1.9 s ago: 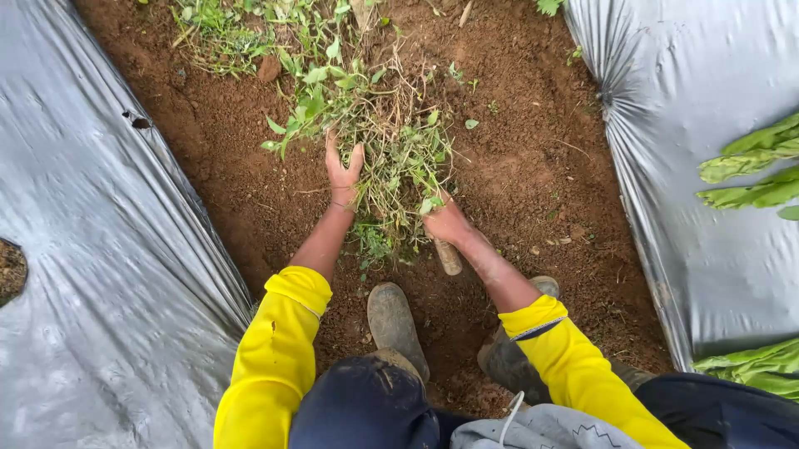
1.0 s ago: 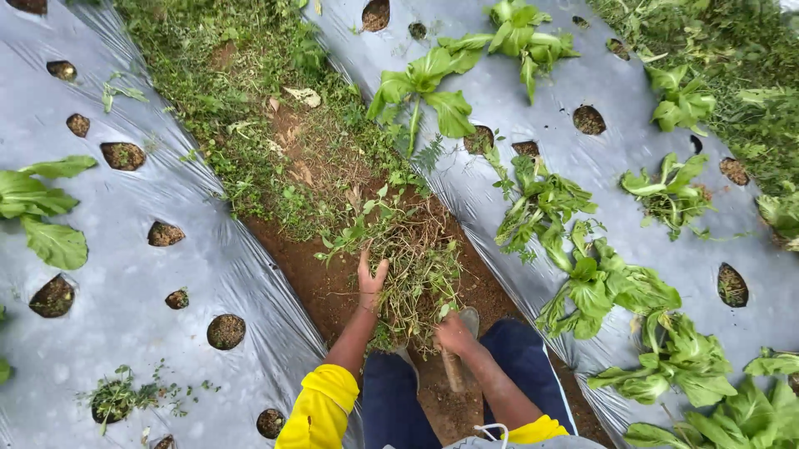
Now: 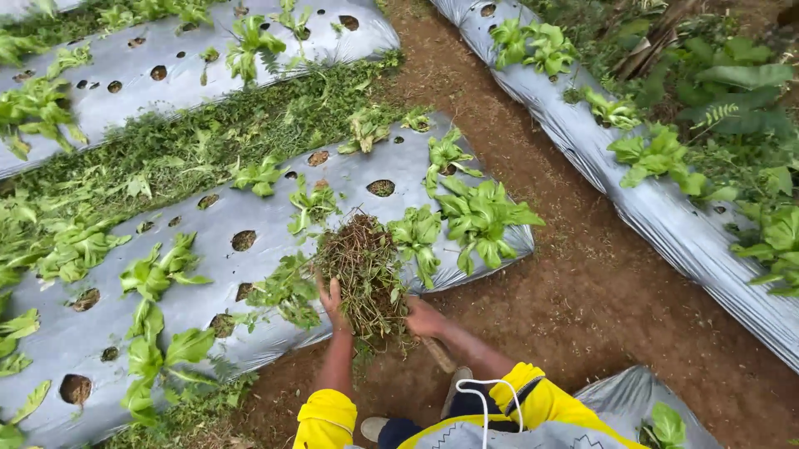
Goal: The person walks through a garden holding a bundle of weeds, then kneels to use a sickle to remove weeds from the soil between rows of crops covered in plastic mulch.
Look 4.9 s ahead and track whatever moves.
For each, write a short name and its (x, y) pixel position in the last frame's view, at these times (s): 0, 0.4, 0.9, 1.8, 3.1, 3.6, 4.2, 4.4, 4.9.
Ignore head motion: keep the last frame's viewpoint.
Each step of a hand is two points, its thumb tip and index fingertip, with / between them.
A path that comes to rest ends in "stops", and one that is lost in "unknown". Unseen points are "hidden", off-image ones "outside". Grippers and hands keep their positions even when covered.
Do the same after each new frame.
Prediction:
bundle of pulled weeds: (362, 272) (495, 222) (613, 204) outside outside outside outside outside outside
sickle with wooden handle: (436, 350) (531, 326) (592, 303) (733, 303) outside outside outside outside outside
left hand: (332, 277)/(314, 271) (453, 219)/(437, 209) (574, 196)/(561, 184) outside/(798, 207) outside outside outside outside outside
right hand: (409, 327)/(405, 328) (521, 292)/(511, 281) (597, 266)/(595, 259) (766, 280)/(762, 286) outside outside outside outside outside

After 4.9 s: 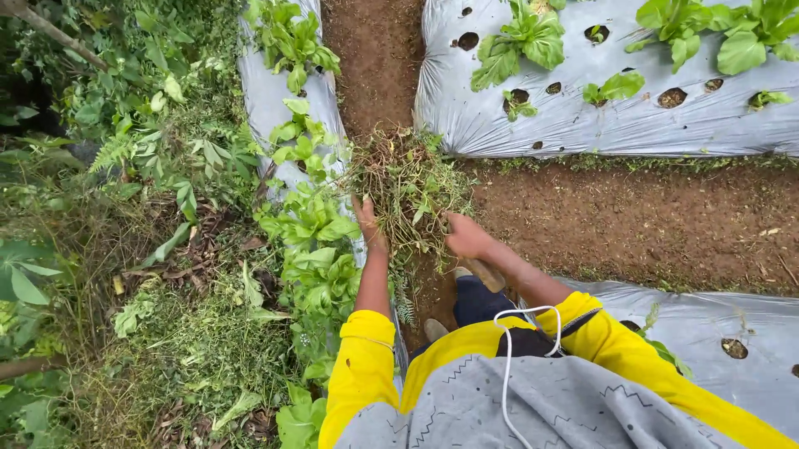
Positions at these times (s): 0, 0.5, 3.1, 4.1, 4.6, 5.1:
bundle of pulled weeds: (406, 190) (395, 161) hidden hidden hidden hidden
sickle with wooden handle: (481, 271) (411, 125) outside outside outside outside
left hand: (366, 193)/(351, 193) (399, 220)/(388, 212) unknown
right hand: (452, 239)/(443, 227) (433, 149)/(432, 141) outside outside outside outside

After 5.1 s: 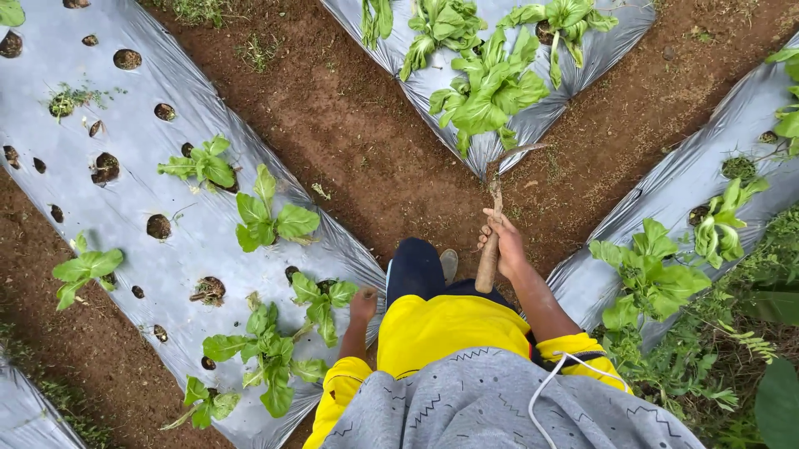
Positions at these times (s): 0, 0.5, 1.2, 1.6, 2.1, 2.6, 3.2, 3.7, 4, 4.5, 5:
sickle with wooden handle: (497, 202) (481, 119) (361, 9) outside outside outside outside (329, 0) outside outside outside
left hand: (376, 289)/(378, 286) (379, 182)/(382, 181) outside outside outside outside outside outside/(271, 6) (271, 9)/(286, 20) outside/(295, 14) outside/(312, 4)
right hand: (491, 219)/(486, 209) (476, 132)/(472, 128) (372, 31)/(375, 29) (343, 12)/(341, 12) (338, 7)/(340, 6) (342, 7)/(340, 6) (344, 12)/(342, 10) (351, 21)/(345, 20) (351, 21)/(344, 20) (353, 23)/(347, 20) (359, 20)/(354, 20)

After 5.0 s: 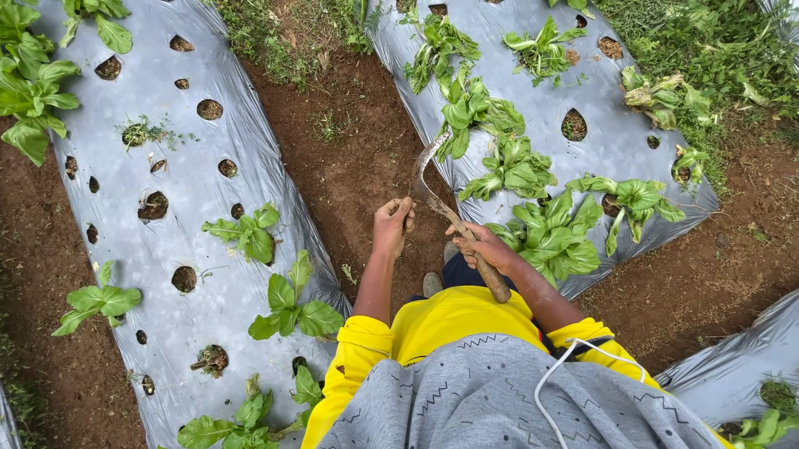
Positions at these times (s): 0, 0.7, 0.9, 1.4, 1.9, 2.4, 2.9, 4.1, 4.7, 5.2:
sickle with wooden handle: (444, 211) (441, 217) (441, 219) (447, 226) (430, 206) (410, 136) (408, 97) (326, 38) (324, 42) (316, 45)
left hand: (406, 196)/(414, 206) (394, 204)/(396, 231) (390, 209)/(399, 232) (381, 219)/(393, 250) (380, 216)/(390, 216) (359, 144)/(375, 148) (351, 118)/(357, 137) (264, 35)/(260, 63) (262, 24)/(270, 43) (258, 33)/(249, 55)
right hand: (455, 242)/(448, 230) (452, 246)/(443, 242) (451, 249)/(443, 244) (456, 257)/(451, 242) (441, 232)/(433, 226) (422, 161)/(414, 159) (410, 113)/(403, 112) (321, 60)/(320, 56) (318, 64)/(317, 61) (310, 68)/(309, 66)

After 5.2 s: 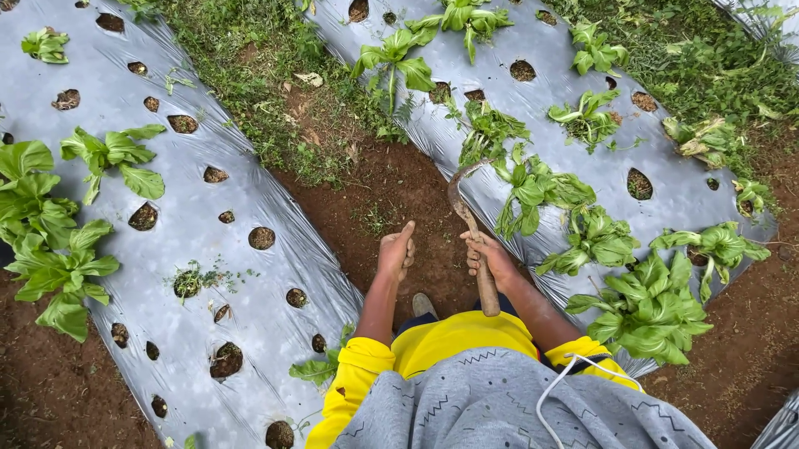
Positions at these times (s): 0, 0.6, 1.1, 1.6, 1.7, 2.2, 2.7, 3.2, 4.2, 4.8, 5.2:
sickle with wooden handle: (468, 218) (461, 226) (467, 227) (465, 228) (465, 227) (465, 230) (466, 232) (467, 231) (463, 233) (447, 240) (443, 240)
left hand: (412, 223)/(411, 250) (391, 227)/(398, 250) (398, 221)/(407, 237) (393, 226)/(398, 255) (391, 225)/(398, 250) (398, 225)/(408, 234) (387, 225)/(395, 254) (387, 224)/(400, 249) (394, 229)/(407, 255) (370, 239)/(392, 260) (361, 242)/(384, 265)
right hand: (469, 244)/(461, 238) (462, 250)/(455, 243) (466, 251)/(460, 244) (464, 251)/(457, 245) (464, 251)/(457, 245) (464, 252)/(456, 248) (465, 254)/(457, 249) (464, 254)/(457, 249) (462, 257)/(455, 252) (450, 265)/(444, 261) (449, 265)/(441, 261)

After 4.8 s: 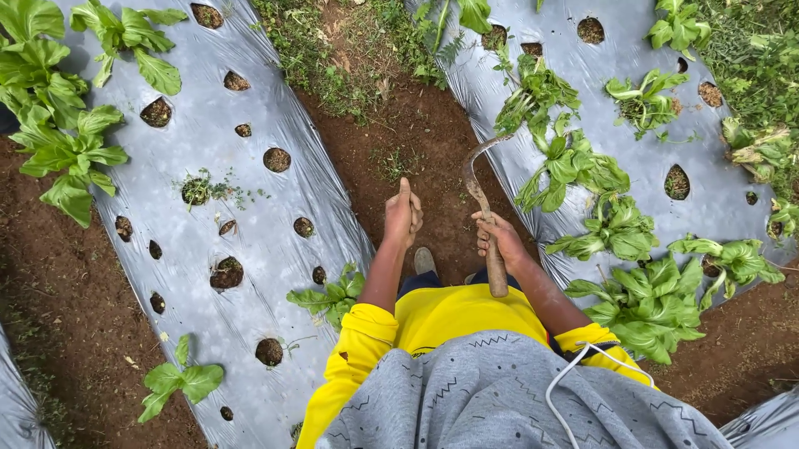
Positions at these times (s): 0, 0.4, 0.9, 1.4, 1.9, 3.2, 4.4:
sickle with wooden handle: (481, 197) (477, 196) (484, 202) (488, 201) (490, 199) (496, 206) (476, 215)
left hand: (403, 179)/(422, 206) (393, 181)/(412, 209) (398, 181)/(414, 214) (401, 184)/(417, 211) (415, 178)/(426, 201) (459, 197)/(462, 192) (424, 178)/(423, 175)
right hand: (479, 223)/(472, 218) (477, 223)/(469, 217) (479, 225)/(473, 220) (484, 225)/(477, 219) (487, 226)/(479, 220) (497, 228)/(485, 222) (485, 237)/(486, 248)

